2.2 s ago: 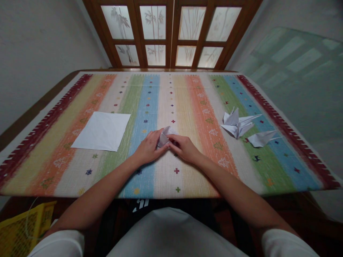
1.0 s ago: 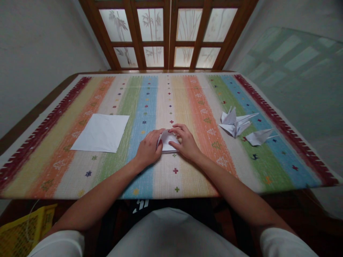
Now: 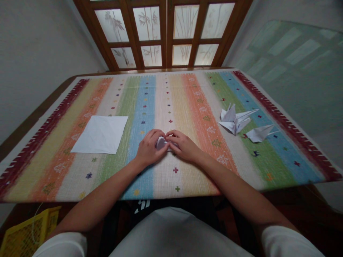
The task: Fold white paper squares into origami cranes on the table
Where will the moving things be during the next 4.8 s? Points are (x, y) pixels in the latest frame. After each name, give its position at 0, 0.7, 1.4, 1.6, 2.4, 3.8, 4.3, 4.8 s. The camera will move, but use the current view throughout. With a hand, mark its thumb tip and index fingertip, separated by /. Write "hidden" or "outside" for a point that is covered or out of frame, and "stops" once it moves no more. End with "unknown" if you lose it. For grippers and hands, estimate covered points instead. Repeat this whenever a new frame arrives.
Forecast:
partly folded white origami paper: (163, 143) (166, 145) (167, 153) (167, 155) (168, 155) (166, 147) stops
left hand: (167, 142)/(165, 138) (160, 143)/(165, 136) (169, 148)/(167, 142) (166, 146)/(168, 143) (165, 145)/(166, 145) (161, 145)/(168, 135) (165, 146)/(168, 139) (158, 148)/(164, 144)
right hand: (168, 144)/(161, 143) (169, 144)/(167, 144) (168, 144)/(167, 144) (166, 148)/(166, 144) (170, 146)/(169, 147) (171, 148)/(169, 149) (175, 149)/(174, 146) (175, 153)/(171, 151)

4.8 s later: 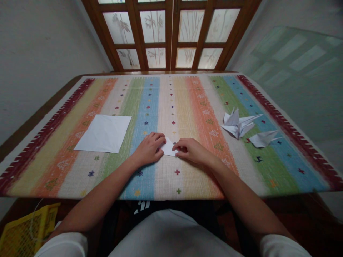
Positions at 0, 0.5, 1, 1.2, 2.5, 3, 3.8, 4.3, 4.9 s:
partly folded white origami paper: (168, 148) (167, 145) (170, 142) (171, 140) (172, 136) (169, 137) (171, 141) (170, 140) (170, 136)
left hand: (159, 149)/(166, 146) (160, 146)/(164, 138) (165, 143)/(161, 133) (164, 142)/(161, 134) (167, 145)/(164, 135) (163, 137)/(161, 140) (166, 142)/(162, 138) (167, 144)/(163, 130) (166, 143)/(164, 139)
right hand: (176, 154)/(173, 153) (175, 151)/(171, 146) (178, 139)/(180, 135) (180, 135)/(182, 132) (175, 140)/(178, 120) (177, 143)/(170, 143) (173, 145)/(174, 127) (174, 145)/(174, 131) (174, 147)/(172, 133)

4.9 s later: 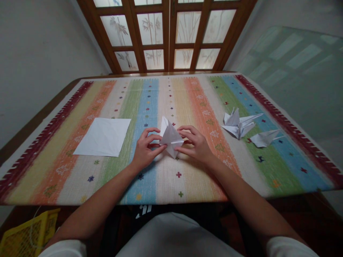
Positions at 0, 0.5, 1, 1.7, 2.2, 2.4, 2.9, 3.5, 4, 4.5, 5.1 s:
partly folded white origami paper: (170, 138) (171, 141) (171, 145) (170, 151) (169, 145) (169, 144) (170, 146) (174, 150) (177, 149) (176, 148) (172, 151)
left hand: (167, 145)/(164, 141) (169, 149)/(166, 144) (171, 149)/(170, 144) (168, 145)/(164, 148) (172, 150)/(166, 142) (171, 149)/(163, 137) (167, 142)/(163, 141) (172, 155)/(176, 150) (176, 162)/(178, 149) (175, 158)/(171, 150) (174, 155)/(172, 149)
right hand: (175, 149)/(173, 135) (177, 145)/(176, 141) (174, 145)/(173, 141) (170, 146)/(169, 143) (171, 146)/(170, 141) (169, 151)/(171, 136) (174, 151)/(173, 140) (176, 149)/(176, 142) (179, 145)/(177, 143) (180, 137)/(177, 133) (175, 154)/(174, 151)

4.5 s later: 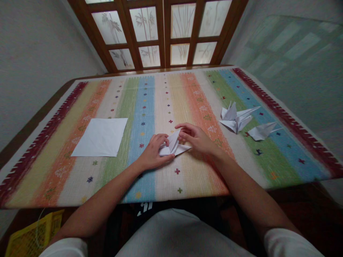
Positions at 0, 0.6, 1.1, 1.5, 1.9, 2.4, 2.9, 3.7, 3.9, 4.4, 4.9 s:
partly folded white origami paper: (174, 145) (170, 149) (168, 148) (167, 149) (168, 148) (167, 148) stops
left hand: (174, 156)/(169, 148) (172, 152)/(170, 147) (166, 153)/(169, 148) (166, 153)/(168, 148) (167, 153)/(169, 149) (167, 158)/(166, 154) (163, 154)/(164, 156) (161, 150)/(161, 152) (161, 149)/(161, 149) (158, 152)/(160, 153) (155, 152)/(160, 153)
right hand: (177, 134)/(174, 130) (174, 151)/(172, 149) (171, 151)/(170, 150) (172, 152)/(168, 151) (172, 151)/(169, 152) (172, 156)/(170, 155) (170, 149)/(169, 151) (171, 149)/(165, 147) (171, 149)/(166, 149) stops

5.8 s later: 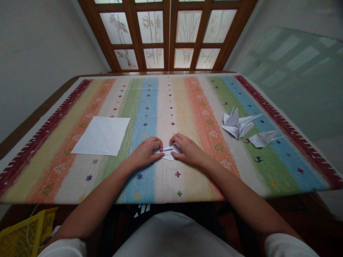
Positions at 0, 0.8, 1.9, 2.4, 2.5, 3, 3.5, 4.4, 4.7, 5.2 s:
right hand: (173, 152)/(170, 148) (175, 153)/(165, 144) (174, 152)/(174, 153) (170, 152)/(174, 155) (170, 150)/(174, 152) (171, 148)/(167, 146) (170, 149)/(163, 148) (171, 147)/(165, 146) (170, 147)/(166, 149) (170, 146)/(166, 145)

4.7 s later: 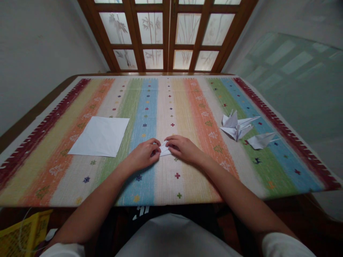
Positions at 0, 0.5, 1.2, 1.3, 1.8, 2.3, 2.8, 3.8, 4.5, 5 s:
partly folded white origami paper: (165, 149) (166, 151) (167, 151) (167, 151) (167, 151) (167, 150) (170, 150) (174, 147) (173, 148) (172, 141)
left hand: (158, 153)/(161, 155) (161, 151)/(161, 151) (161, 154)/(161, 154) (160, 153)/(160, 155) (160, 154)/(159, 156) (159, 153)/(158, 156) (169, 155)/(169, 152) (172, 153)/(170, 153) (172, 153)/(170, 155) (167, 145)/(165, 146)
right hand: (169, 148)/(166, 150) (170, 148)/(166, 146) (170, 147)/(167, 149) (170, 147)/(167, 149) (171, 149)/(169, 151) (170, 149)/(169, 150) (170, 149)/(169, 149) (177, 152)/(178, 154) (170, 142)/(173, 142) (189, 123)/(189, 131)

